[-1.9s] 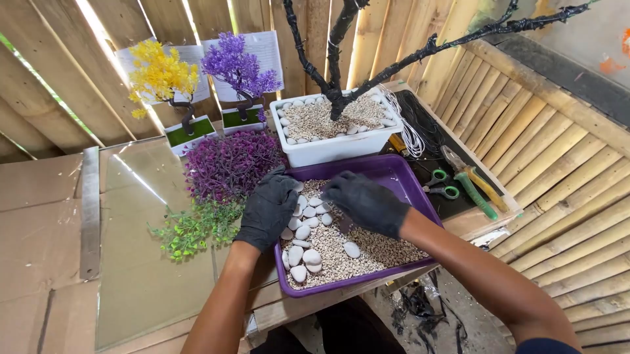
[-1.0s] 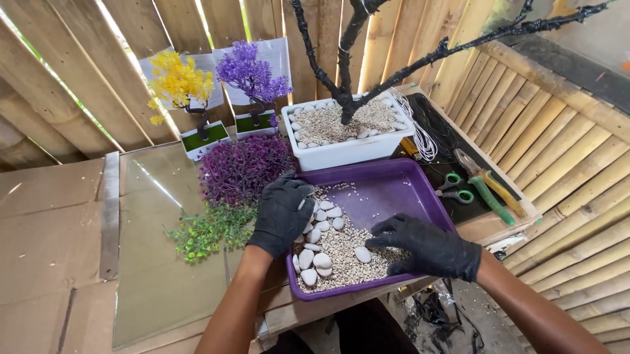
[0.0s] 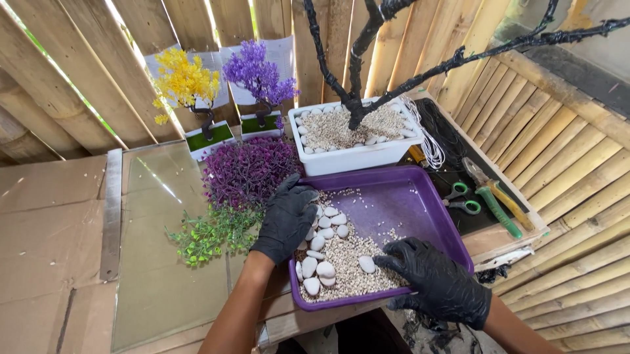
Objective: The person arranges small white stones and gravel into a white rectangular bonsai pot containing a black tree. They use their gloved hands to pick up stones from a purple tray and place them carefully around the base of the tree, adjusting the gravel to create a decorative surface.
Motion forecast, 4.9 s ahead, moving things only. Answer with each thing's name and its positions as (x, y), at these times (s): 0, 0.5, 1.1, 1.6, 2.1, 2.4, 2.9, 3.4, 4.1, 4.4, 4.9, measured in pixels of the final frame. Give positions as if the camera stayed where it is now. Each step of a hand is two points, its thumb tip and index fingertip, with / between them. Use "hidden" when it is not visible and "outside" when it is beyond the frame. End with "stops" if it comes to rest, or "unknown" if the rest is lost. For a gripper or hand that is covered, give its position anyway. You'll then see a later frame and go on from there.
right hand: (387, 306)/(376, 262) (383, 302)/(384, 277) (388, 278)/(398, 282) (382, 271)/(400, 279) (381, 241)/(379, 234) (368, 231)/(364, 230) (292, 130)/(308, 130) (318, 114)/(318, 118) (342, 206)/(331, 197) (353, 197)/(350, 189) (398, 254)/(393, 256)

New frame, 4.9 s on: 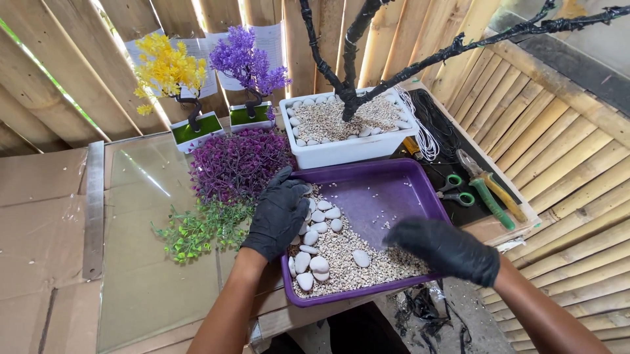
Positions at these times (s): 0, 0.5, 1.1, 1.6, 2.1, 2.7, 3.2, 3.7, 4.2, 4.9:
right hand: (391, 249)/(386, 252) (396, 247)/(383, 243) (396, 234)/(395, 235) (386, 230)/(373, 220) (405, 258)/(402, 246) (393, 295)/(397, 254) (380, 292)/(385, 260) (366, 284)/(376, 270) (363, 265)/(377, 278) (352, 196)/(353, 194)

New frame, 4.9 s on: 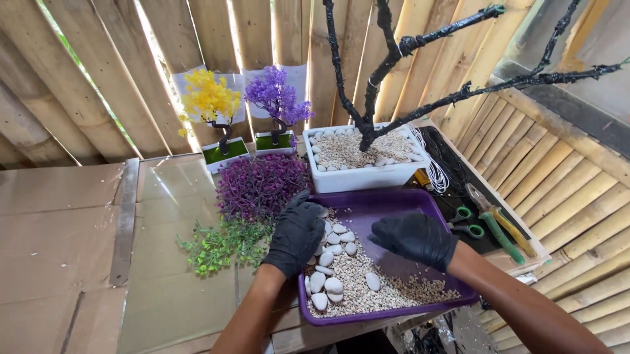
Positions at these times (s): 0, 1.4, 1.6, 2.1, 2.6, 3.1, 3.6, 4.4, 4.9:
left hand: (324, 220)/(328, 207) (326, 221)/(327, 205) (325, 220)/(326, 204) (323, 218)/(326, 205) (312, 241)/(306, 250) (301, 335)/(298, 312) (311, 330)/(302, 305) (304, 329)/(294, 307) (308, 328)/(300, 306)
right hand: (367, 220)/(367, 219) (331, 146)/(320, 134) (361, 173)/(349, 162) (430, 227)/(429, 210) (470, 302)/(453, 265) (461, 312)/(468, 296) (466, 303)/(471, 288) (460, 294)/(467, 281) (469, 294)/(470, 286)

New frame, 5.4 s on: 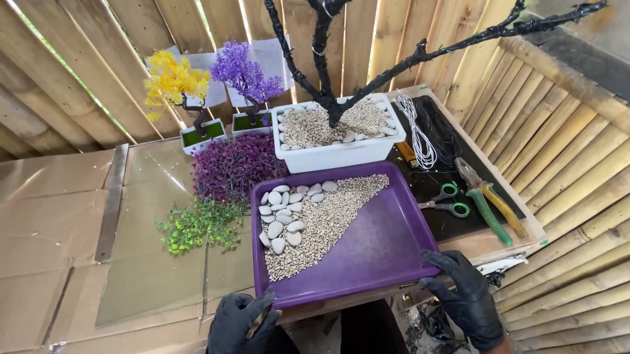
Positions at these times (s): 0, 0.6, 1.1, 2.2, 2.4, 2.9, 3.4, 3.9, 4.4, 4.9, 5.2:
left hand: (274, 312)/(273, 292) (287, 166)/(281, 131) (333, 165)/(314, 120) (308, 143)/(297, 106) (303, 141)/(290, 107) (307, 148)/(294, 105) (317, 149)/(310, 109) (332, 143)/(311, 106) (328, 143)/(307, 103) (340, 147)/(322, 108) (341, 148)/(324, 109)
right hand: (421, 279)/(422, 253) (386, 97)/(382, 81) (396, 97)/(386, 90) (395, 100)/(383, 94) (396, 100)/(382, 95) (395, 100)/(383, 96) (394, 100)/(381, 97) (394, 102)/(380, 100) stops

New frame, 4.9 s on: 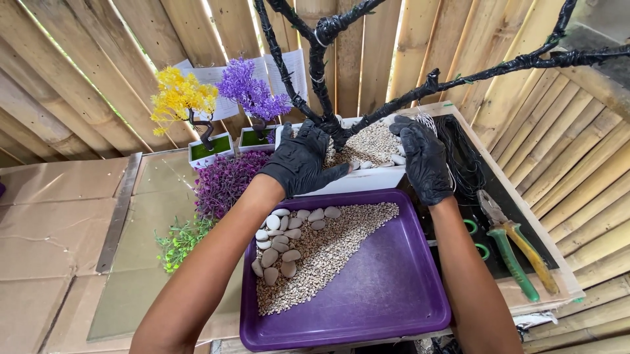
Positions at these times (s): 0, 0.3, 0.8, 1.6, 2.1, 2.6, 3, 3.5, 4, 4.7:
left hand: (346, 173)/(330, 129) (345, 175)/(332, 131) (327, 181)/(323, 138) (318, 195)/(310, 149) (315, 193)/(307, 153) (316, 193)/(311, 154) (328, 190)/(315, 142) (329, 192)/(314, 143) (330, 195)/(319, 138) (334, 187)/(321, 131)

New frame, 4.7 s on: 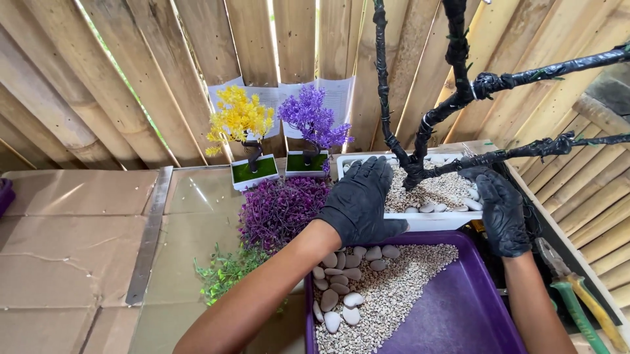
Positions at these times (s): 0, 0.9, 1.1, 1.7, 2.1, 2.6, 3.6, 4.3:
handful of smooth white stones: hidden hidden hidden hidden hidden (345, 287) (342, 278) (341, 269)
left hand: (405, 226)/(389, 165) (381, 249)/(376, 184) (361, 289)/(362, 271) (348, 290)/(355, 274) (344, 290)/(348, 285) (344, 283)/(344, 290) (339, 287)/(341, 296) (344, 267)/(351, 254)
right hand: (481, 178)/(464, 173) (472, 172)/(468, 165) (497, 172)/(500, 169) outside/(366, 294) (365, 341)/(366, 297) outside/(360, 296) (378, 297)/(368, 297) (389, 299)/(388, 285)

